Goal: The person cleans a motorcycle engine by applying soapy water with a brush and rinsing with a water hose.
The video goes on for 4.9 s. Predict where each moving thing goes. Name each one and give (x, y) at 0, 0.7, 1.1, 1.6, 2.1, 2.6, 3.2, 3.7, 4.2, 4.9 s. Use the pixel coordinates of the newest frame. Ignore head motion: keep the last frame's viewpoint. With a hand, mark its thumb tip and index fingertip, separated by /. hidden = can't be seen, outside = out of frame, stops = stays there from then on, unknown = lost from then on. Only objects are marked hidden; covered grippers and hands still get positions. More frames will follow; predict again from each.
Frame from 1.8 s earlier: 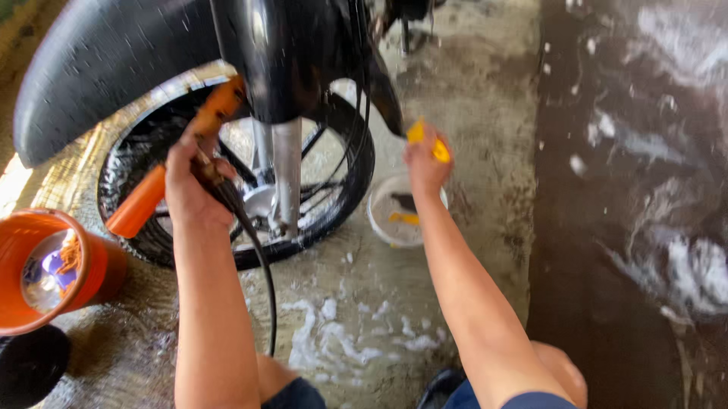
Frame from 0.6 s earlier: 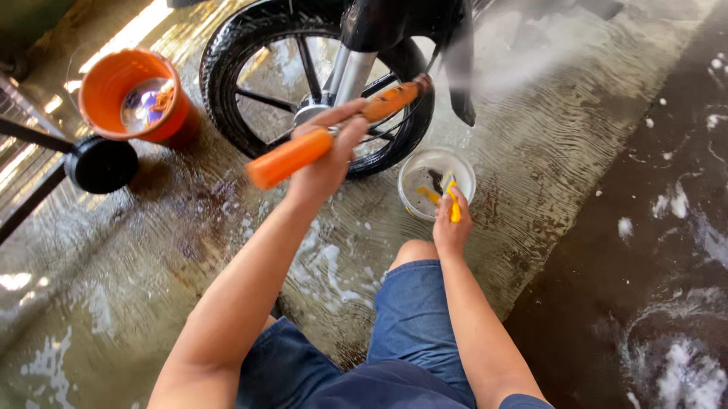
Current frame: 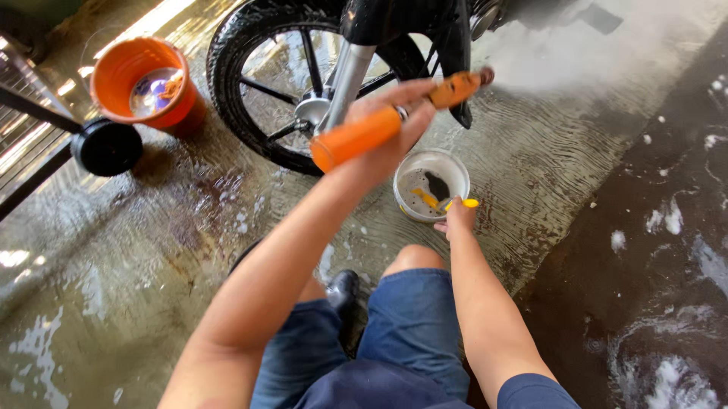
orange spray gun with black hose: (398, 117) (447, 158) (450, 147) (472, 120) (503, 108) (501, 79) (468, 88) (456, 81) stops
yellow-handled paintbrush: (460, 204) (483, 209) (495, 196) (516, 154) (509, 138) (504, 122) (492, 27) (475, 42) (484, 41) (498, 36)
small white bucket of soapy water: (431, 185) (447, 192) (459, 201) (482, 178) (489, 157) (494, 151) (510, 130) stops
left hand: (434, 108)/(435, 75) (460, 152)/(469, 123) (465, 141)/(469, 113) (485, 114)/(482, 86) (515, 98)/(512, 73) (510, 69)/(505, 47) (463, 89)/(474, 57) (460, 77)/(459, 54) (471, 73)/(471, 48) (468, 73)/(467, 52)
right hand: (454, 194)/(452, 201) (474, 204)/(476, 216) (490, 196)/(501, 186) (508, 158)/(506, 148) (504, 140)/(511, 135) (500, 118)/(497, 123) (489, 24)/(489, 27) (471, 50)/(476, 39) (483, 43)/(480, 44) (497, 36)/(493, 31)

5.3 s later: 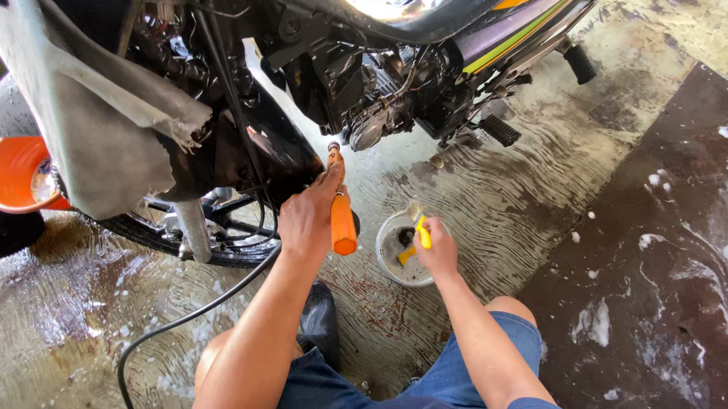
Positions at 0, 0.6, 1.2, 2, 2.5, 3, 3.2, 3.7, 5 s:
orange spray gun with black hose: (339, 197) (342, 200) (358, 196) (364, 213) (229, 312) (183, 260) (189, 270) (219, 277) (389, 167)
yellow-handled paintbrush: (421, 227) (403, 250) (350, 151) (339, 164) (364, 213) (369, 170) (377, 186) (441, 178) (433, 208)
left hand: (345, 194)/(338, 162) (338, 195)/(345, 162) (366, 185)/(360, 152) (370, 207)/(370, 175) (245, 291)/(237, 268) (181, 250)/(191, 235) (191, 254)/(188, 232) (225, 261)/(200, 248) (387, 161)/(396, 158)
right hand: (416, 231)/(426, 224) (396, 255)/(398, 248) (356, 187)/(352, 183) (338, 170)/(337, 163) (356, 217)/(358, 210) (363, 177)/(361, 171) (371, 184)/(371, 182) (436, 179)/(432, 175) (426, 209)/(428, 206)

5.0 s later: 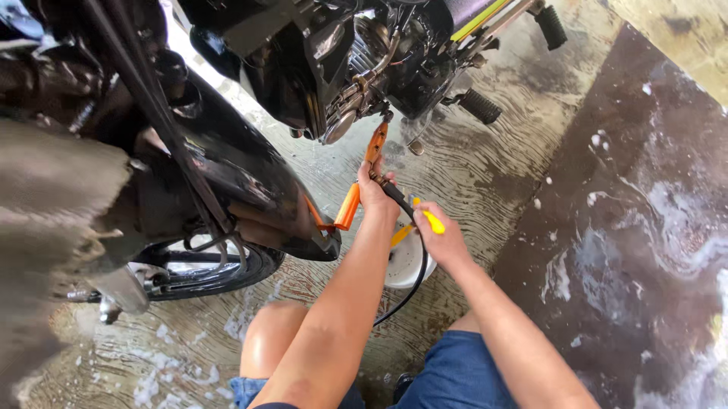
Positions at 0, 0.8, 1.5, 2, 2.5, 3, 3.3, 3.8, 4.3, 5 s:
orange spray gun with black hose: (367, 168) (350, 166) (345, 167) (345, 163) (339, 172) (327, 176) stops
yellow-handled paintbrush: (425, 214) (422, 239) (435, 217) (441, 202) (401, 230) (396, 226) (406, 220) (435, 174) (393, 135) (397, 136)
small white bucket of soapy water: (404, 250) (406, 258) (421, 239) (433, 224) (433, 231) stops
left hand: (365, 162)/(373, 157) (344, 163)/(362, 154) (339, 162)/(359, 153) (339, 161)/(352, 152) (333, 175)/(344, 163) (319, 187)/(327, 174) stops
right hand: (419, 216)/(419, 211) (418, 228)/(430, 213) (432, 210)/(435, 194) (438, 196)/(450, 188) (397, 236)/(397, 226) (393, 231)/(392, 223) (396, 219)/(399, 217) (443, 169)/(441, 168) (399, 138)/(397, 130) (395, 136)/(393, 132)

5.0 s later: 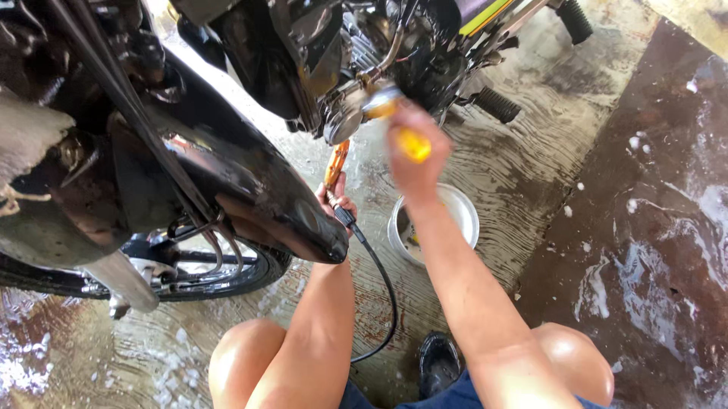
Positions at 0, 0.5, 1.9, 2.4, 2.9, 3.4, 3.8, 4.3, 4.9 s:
yellow-handled paintbrush: (396, 123) (392, 133) (408, 100) (409, 107) (450, 60) (434, 77) (441, 56) (449, 59) (436, 71)
left hand: (322, 187)/(333, 173) (319, 185)/(334, 172) (315, 185)/(327, 172) (287, 200)/(320, 181) (289, 207)/(275, 192) (290, 199)/(291, 181) (324, 190)/(338, 177) (323, 191)/(335, 178) (320, 192)/(332, 181)
right hand: (394, 122)/(391, 118) (393, 139)/(392, 139) (408, 101)/(410, 91) (407, 103)/(408, 94) (464, 39)/(453, 50) (441, 61)/(432, 66) (444, 56)/(436, 53) (464, 56)/(451, 51) (438, 63)/(431, 60)

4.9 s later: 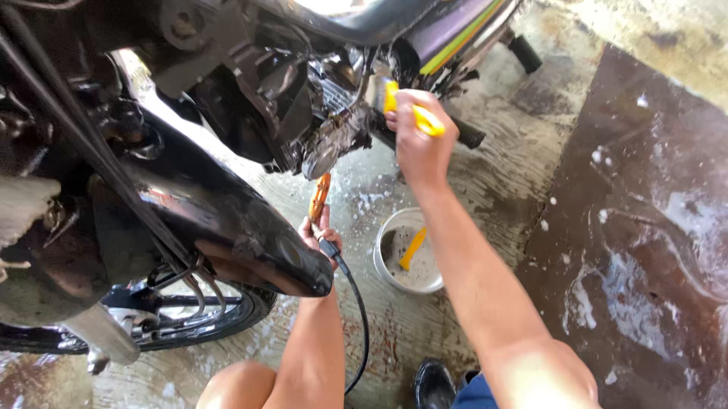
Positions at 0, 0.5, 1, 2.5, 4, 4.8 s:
yellow-handled paintbrush: (404, 107) (391, 83) (377, 78) (385, 98) (379, 96) (398, 131)
left hand: (306, 219)/(317, 208) (263, 235)/(295, 209) (307, 216)/(319, 205) (309, 218)/(318, 205) (293, 222)/(321, 203) (306, 218)/(319, 204)
right hand: (405, 100)/(398, 98) (390, 74)/(388, 72) (371, 68)/(371, 76) (379, 110)/(380, 93) (371, 111)/(368, 102) (389, 140)/(391, 133)

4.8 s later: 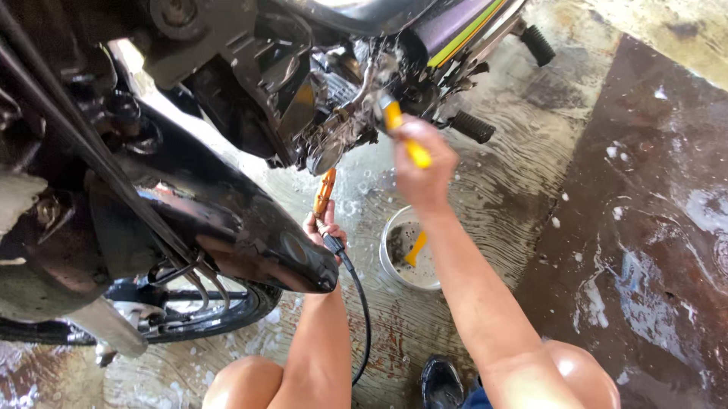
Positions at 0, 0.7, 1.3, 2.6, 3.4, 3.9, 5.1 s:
yellow-handled paintbrush: (400, 127) (413, 98) (409, 109) (382, 142) (394, 140) (389, 138) (356, 165)
right hand: (391, 137)/(392, 130) (416, 98)/(417, 96) (403, 103)/(403, 100) (378, 150)/(375, 142) (391, 153)/(386, 147) (386, 146)/(385, 140) (354, 189)/(342, 180)

